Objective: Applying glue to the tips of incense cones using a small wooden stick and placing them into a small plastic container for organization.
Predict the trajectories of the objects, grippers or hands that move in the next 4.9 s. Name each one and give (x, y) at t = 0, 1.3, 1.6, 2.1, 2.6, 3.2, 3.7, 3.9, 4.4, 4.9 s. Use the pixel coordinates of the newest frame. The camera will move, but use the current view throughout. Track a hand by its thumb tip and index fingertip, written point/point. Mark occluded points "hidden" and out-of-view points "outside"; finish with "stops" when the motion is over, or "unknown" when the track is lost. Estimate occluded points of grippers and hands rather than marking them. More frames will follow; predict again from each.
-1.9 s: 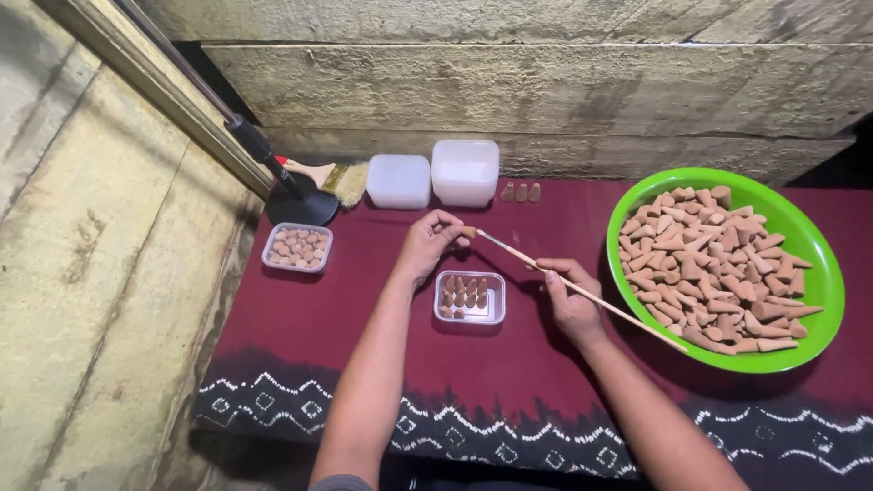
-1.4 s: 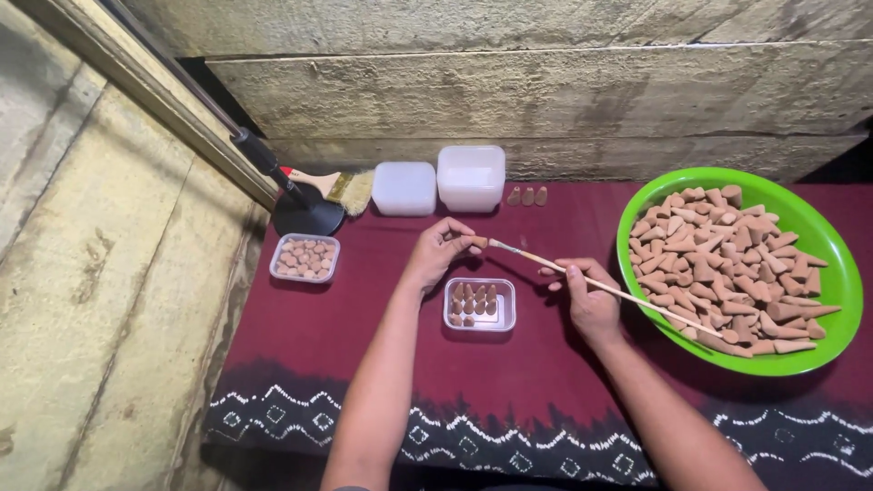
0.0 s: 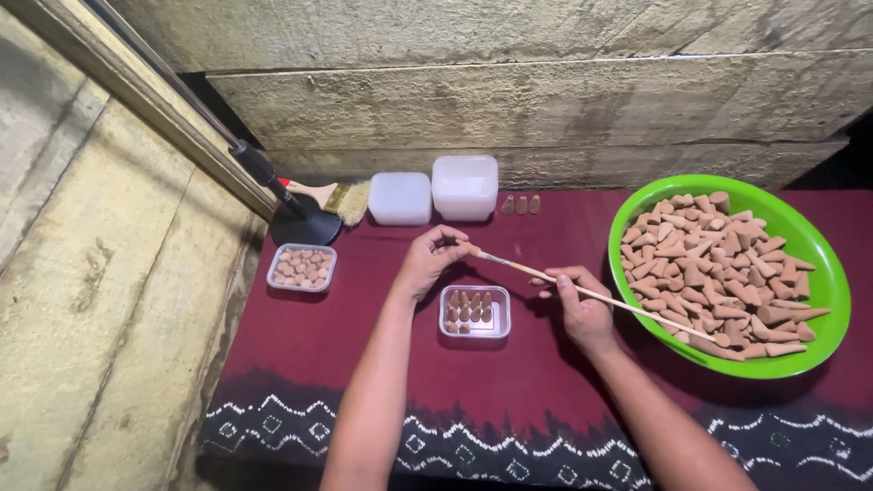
long thin wooden paintbrush: (595, 295) (573, 329) (572, 330) (567, 332) (571, 330) (570, 332) (575, 338) (568, 332) (570, 332) (579, 341)
right hand: (560, 273)/(545, 272) (527, 304)/(519, 299) (524, 307)/(518, 300) (524, 306)/(516, 297) (535, 303)/(526, 293) (534, 306)/(525, 295) (530, 310)/(522, 304) (531, 305)/(522, 296) (534, 304)/(525, 295) (534, 310)/(523, 304)

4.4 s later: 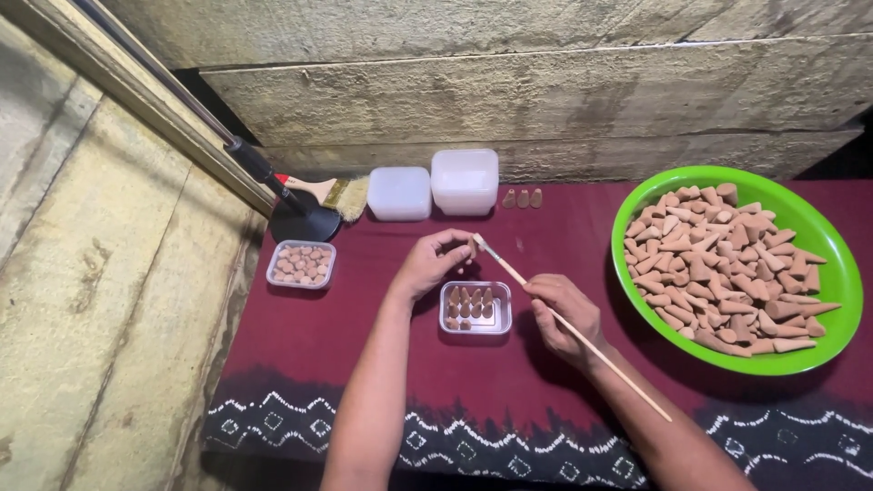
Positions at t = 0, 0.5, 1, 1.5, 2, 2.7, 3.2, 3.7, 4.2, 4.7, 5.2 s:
long thin wooden paintbrush: (573, 327) (582, 337) (575, 333) (578, 334) (580, 336) (584, 332) (579, 341) (581, 334) (583, 328) (586, 310) (585, 292)
small brown incense cone: (473, 247) (474, 250) (473, 243) (473, 245) (475, 248) (475, 249) (470, 249) (470, 246) (478, 243) (465, 235) (445, 260)
left hand: (469, 249)/(476, 237) (472, 250)/(479, 241) (467, 246)/(472, 235) (470, 247)/(475, 239) (471, 249)/(474, 237) (471, 245)/(480, 231) (466, 240)/(466, 231) (467, 237)/(465, 232) (479, 253)/(483, 237) (462, 237)/(470, 225) (442, 250)/(441, 243)
right hand: (536, 300)/(526, 290) (536, 305)/(525, 300) (532, 303)/(522, 294) (538, 304)/(528, 295) (536, 305)/(526, 296) (537, 303)/(526, 296) (533, 310)/(523, 302) (539, 302)/(526, 295) (544, 297)/(535, 291) (553, 280)/(543, 277) (552, 268)/(541, 266)

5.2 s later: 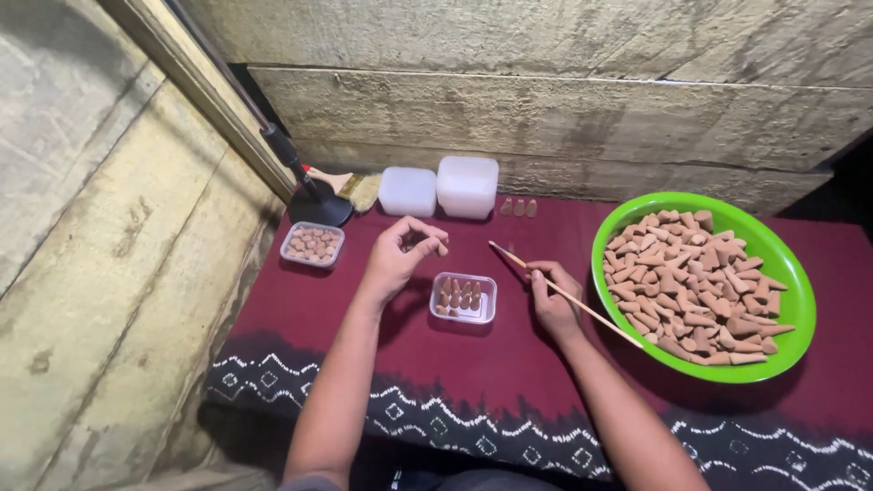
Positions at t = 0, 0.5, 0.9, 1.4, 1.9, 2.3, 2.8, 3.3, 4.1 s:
long thin wooden paintbrush: (566, 295) (571, 292) (568, 290) (569, 288) (570, 289) (569, 290) (713, 354) (770, 330) (768, 335)
small brown incense cone: (441, 248) (455, 278) (464, 303) hidden hidden hidden hidden (465, 317) (465, 317)
left hand: (438, 239)/(438, 233) (439, 271)/(450, 262) (465, 301)/(474, 296) (462, 314)/(464, 316) (459, 314)/(466, 311) (463, 309)/(470, 300) (497, 281)/(502, 280) (670, 278)/(666, 246) (705, 280)/(724, 265)
right hand: (539, 270)/(529, 267) (539, 268)/(530, 265) (539, 268)/(529, 265) (540, 268)/(529, 265) (539, 268)/(530, 265) (539, 269)/(530, 266) (663, 311)/(648, 299) (754, 317)/(757, 298) (758, 320)/(754, 305)

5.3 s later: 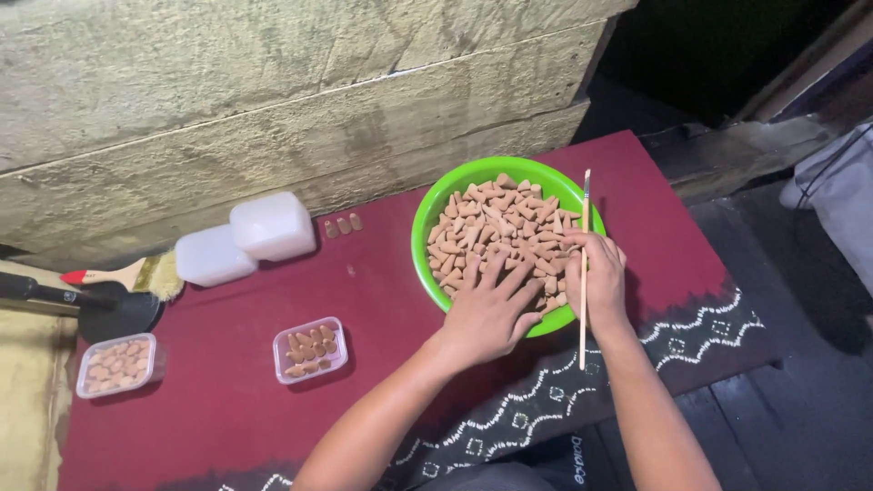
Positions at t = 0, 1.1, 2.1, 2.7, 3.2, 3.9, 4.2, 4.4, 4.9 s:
long thin wooden paintbrush: (584, 269) (582, 268) (586, 266) (418, 315) (412, 306) (394, 328) (392, 330) (388, 328) (391, 335)
small brown incense cone: hidden hidden (418, 234) (286, 274) (310, 276) stops
left hand: (538, 317)/(537, 284) (454, 209)/(452, 205) (416, 240)/(420, 221) (284, 275)/(285, 258) (307, 280)/(306, 263) (310, 283)/(310, 268) stops
right hand: (577, 256)/(563, 244) (576, 257)/(561, 245) (575, 250)/(559, 237) (368, 299)/(362, 296) (371, 292)/(365, 289) (356, 309)/(346, 307) (354, 312)/(344, 309) (356, 309)/(345, 304) (355, 316)/(344, 310)

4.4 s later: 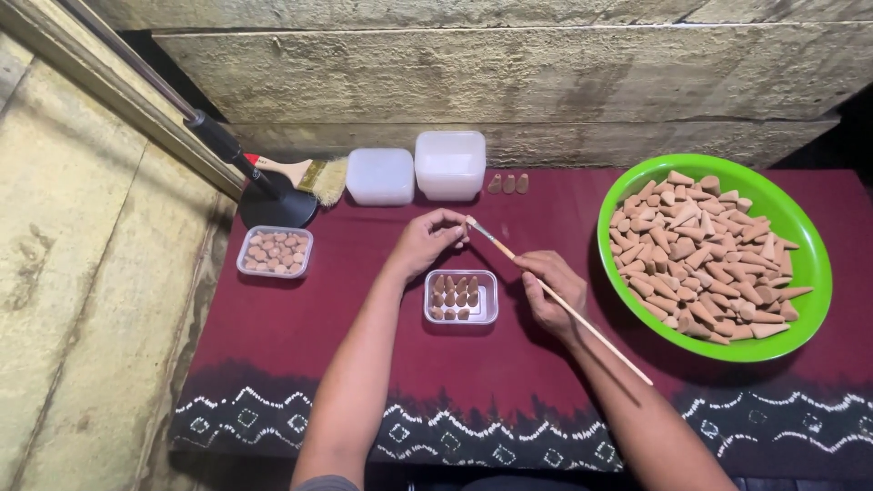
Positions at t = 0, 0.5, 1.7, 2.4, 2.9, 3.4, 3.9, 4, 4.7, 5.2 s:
long thin wooden paintbrush: (559, 300) (559, 309) (561, 312) (562, 310) (562, 315) stops
right hand: (529, 271)/(516, 262) (525, 277)/(513, 268) (527, 281)/(515, 272) (526, 279)/(514, 270) (527, 282)/(515, 273) stops

